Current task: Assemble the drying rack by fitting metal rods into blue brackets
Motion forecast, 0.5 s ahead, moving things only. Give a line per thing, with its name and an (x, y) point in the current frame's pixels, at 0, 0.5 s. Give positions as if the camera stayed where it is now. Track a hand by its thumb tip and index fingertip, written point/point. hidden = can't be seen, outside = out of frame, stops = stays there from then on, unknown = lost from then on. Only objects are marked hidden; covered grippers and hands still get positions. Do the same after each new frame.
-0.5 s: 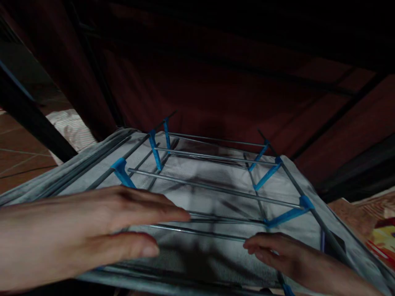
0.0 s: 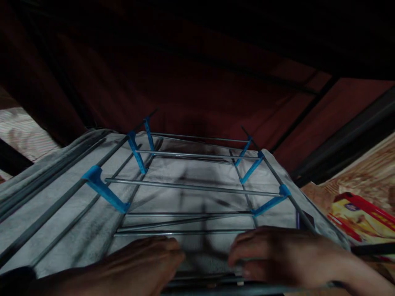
right hand: (247, 277)/(230, 278) (288, 185)/(283, 184)

